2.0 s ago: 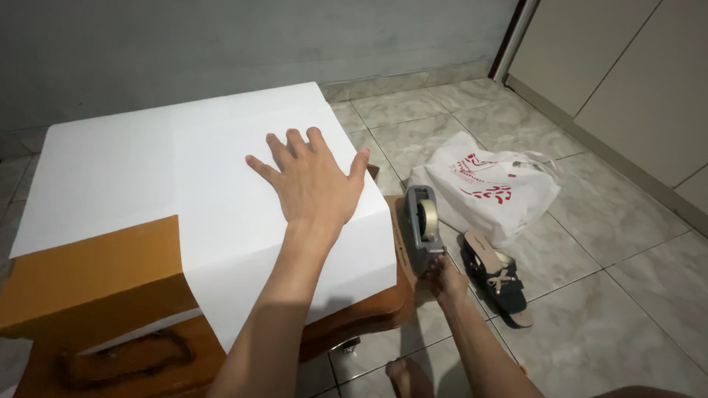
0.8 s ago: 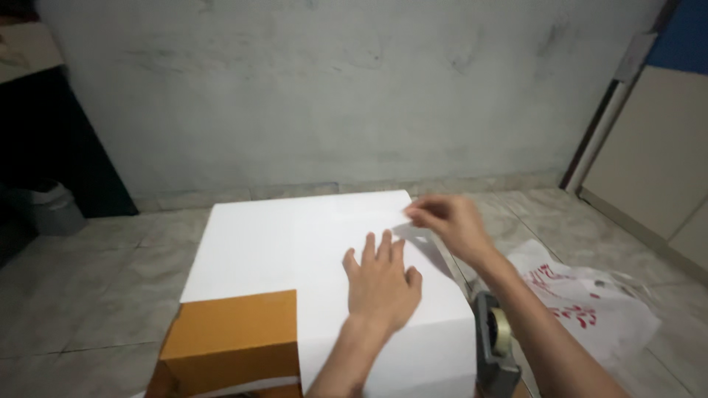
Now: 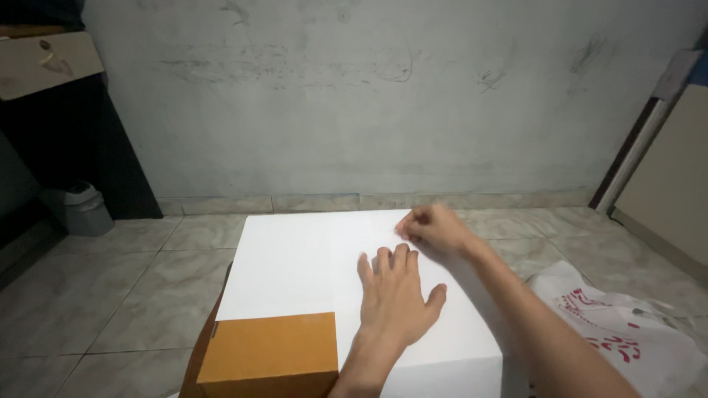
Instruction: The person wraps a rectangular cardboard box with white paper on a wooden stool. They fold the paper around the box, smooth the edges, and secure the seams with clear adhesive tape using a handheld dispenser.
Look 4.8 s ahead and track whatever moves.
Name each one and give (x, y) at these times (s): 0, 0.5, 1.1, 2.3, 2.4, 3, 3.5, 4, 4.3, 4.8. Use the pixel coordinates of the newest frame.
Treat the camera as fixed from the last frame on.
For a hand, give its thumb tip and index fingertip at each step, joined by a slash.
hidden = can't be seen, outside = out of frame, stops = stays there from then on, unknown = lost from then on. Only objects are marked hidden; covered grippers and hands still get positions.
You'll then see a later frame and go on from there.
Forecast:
orange cardboard box wrapped in white paper: (345, 304) (345, 304) (345, 304) (345, 304) (345, 304) (345, 304) (359, 325) (383, 278) (376, 255) (368, 260)
left hand: (444, 290)/(409, 259) (444, 291)/(409, 259) (446, 294)/(412, 252) (444, 297)/(407, 249) (454, 295)/(415, 245) (283, 373)/(177, 345) (277, 376)/(232, 361) (247, 277)/(218, 285) (269, 245)/(220, 265) (452, 282)/(420, 153)
right hand: (406, 226)/(403, 230) (397, 227)/(401, 233) (400, 232)/(399, 230) (400, 230)/(406, 223) (418, 242)/(415, 226) (530, 325)/(486, 313) (491, 336)/(493, 318) (515, 212)/(524, 235) (489, 184)/(509, 207) (480, 173)/(511, 166)

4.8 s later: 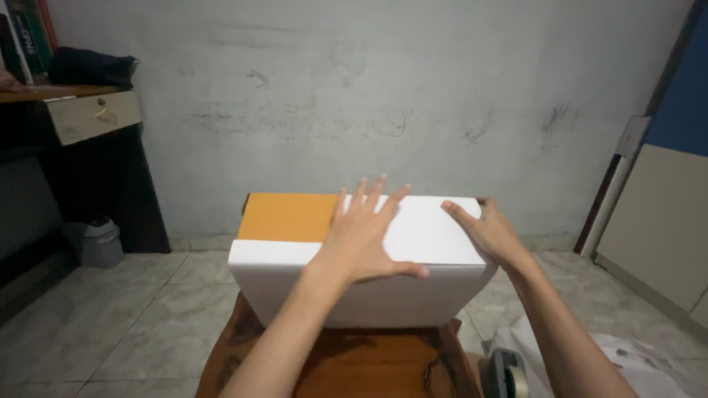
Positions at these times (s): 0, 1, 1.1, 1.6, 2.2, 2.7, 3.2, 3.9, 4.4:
left hand: (423, 277)/(401, 185) (411, 242)/(404, 190) (406, 243)/(404, 191) (416, 246)/(410, 194) (441, 254)/(439, 223) (430, 255)/(451, 228) (474, 266)/(457, 228) (475, 266)/(454, 226) (469, 264)/(449, 226)
right hand: (448, 204)/(475, 201) (419, 212)/(420, 189) (426, 236)/(418, 189) (445, 253)/(427, 183) (455, 259)/(448, 221) (523, 345)/(538, 340) outside outside outside

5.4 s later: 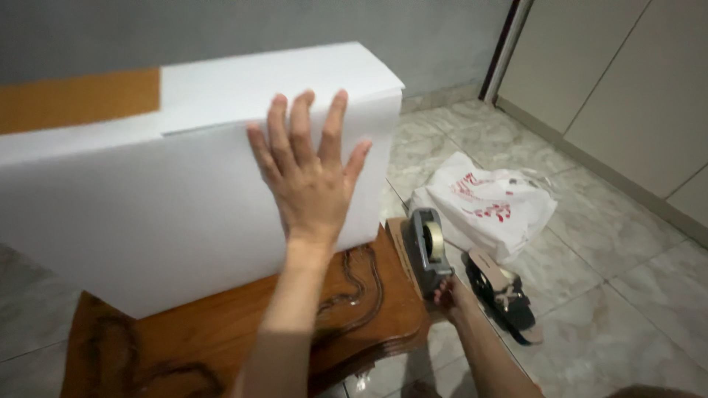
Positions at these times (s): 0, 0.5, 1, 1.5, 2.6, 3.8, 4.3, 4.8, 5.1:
orange cardboard box wrapped in white paper: (205, 182) (205, 182) (205, 182) (205, 182) (205, 182) (205, 182) (205, 182) (237, 181) (232, 180)
piece of clear tape: (445, 276) (434, 225) (407, 93) (304, 95) (307, 89) (316, 100) hidden hidden hidden
left hand: (375, 141)/(340, 92) (357, 137)/(352, 87) (311, 115)/(285, 14) (303, 116)/outside (307, 114)/(301, 95) (310, 109)/(299, 102) (207, 126)/(184, 108) outside outside/(2, 179)
right hand: (452, 271)/(446, 280) (450, 238)/(444, 251) (427, 102)/(424, 104) (320, 85)/(312, 89) (323, 90)/(322, 90) (337, 110)/(328, 94) (351, 76)/(348, 78) (336, 66)/(362, 56) (364, 95)/(388, 67)

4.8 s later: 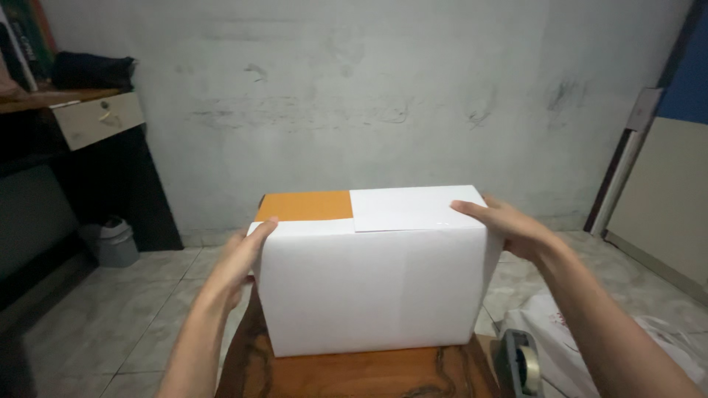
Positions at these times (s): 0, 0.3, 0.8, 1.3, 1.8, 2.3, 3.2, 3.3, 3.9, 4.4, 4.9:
orange cardboard box wrapped in white paper: (374, 268) (375, 265) (382, 285) (368, 298) (380, 303) stops
left hand: (271, 216)/(256, 223) (262, 244)/(259, 243) (263, 330)/(245, 296) (245, 358)/(255, 339) (423, 344)/(372, 277) (387, 248)/(361, 234) (403, 364)/(376, 303) (383, 367)/(365, 311) outside/(82, 390) outside outside
right hand: (452, 204)/(468, 196) (472, 225)/(488, 206) (491, 293)/(513, 244) (480, 334)/(495, 311) (389, 284)/(381, 265) (378, 249)/(377, 230) (379, 283)/(391, 257) (364, 290)/(376, 263) outside/(116, 362) outside outside

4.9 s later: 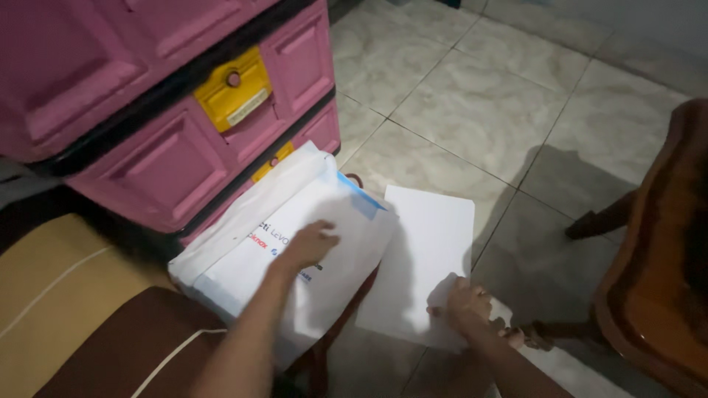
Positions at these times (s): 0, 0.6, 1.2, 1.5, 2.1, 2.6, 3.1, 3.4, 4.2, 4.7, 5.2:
white paper sheet: (420, 265) (421, 266) (426, 264) (471, 227) outside outside outside outside outside outside outside
left hand: (337, 240)/(331, 228) (418, 302)/(388, 278) (415, 270)/(391, 265) (421, 198)/(434, 203) outside outside outside outside outside outside outside
right hand: (429, 311)/(467, 282) (435, 316)/(474, 295) (457, 265)/(468, 251) (595, 200)/(602, 191) unknown

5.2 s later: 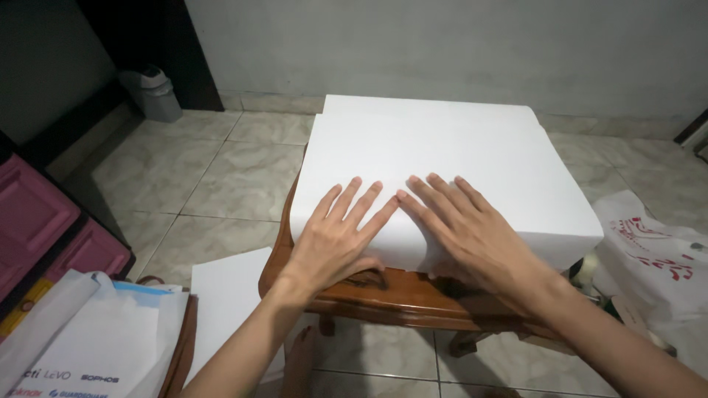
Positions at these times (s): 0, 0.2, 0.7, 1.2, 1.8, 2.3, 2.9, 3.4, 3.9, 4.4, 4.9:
left hand: (379, 271)/(396, 197) (362, 278)/(381, 206) (357, 266)/(371, 208) (374, 260)/(369, 200) (369, 248)/(362, 202) (344, 233)/(340, 206) (337, 239)/(332, 185) (343, 234)/(330, 201) (336, 193)/(311, 167) (349, 258)/(321, 172) (339, 261)/(322, 174)
right hand: (433, 270)/(400, 191) (445, 243)/(403, 198) (412, 280)/(402, 203) (430, 256)/(404, 194) (409, 232)/(381, 215) (462, 239)/(438, 219) (335, 235)/(325, 217) (425, 244)/(417, 224) (431, 252)/(425, 215) (409, 259)/(403, 204) (407, 251)/(366, 208)

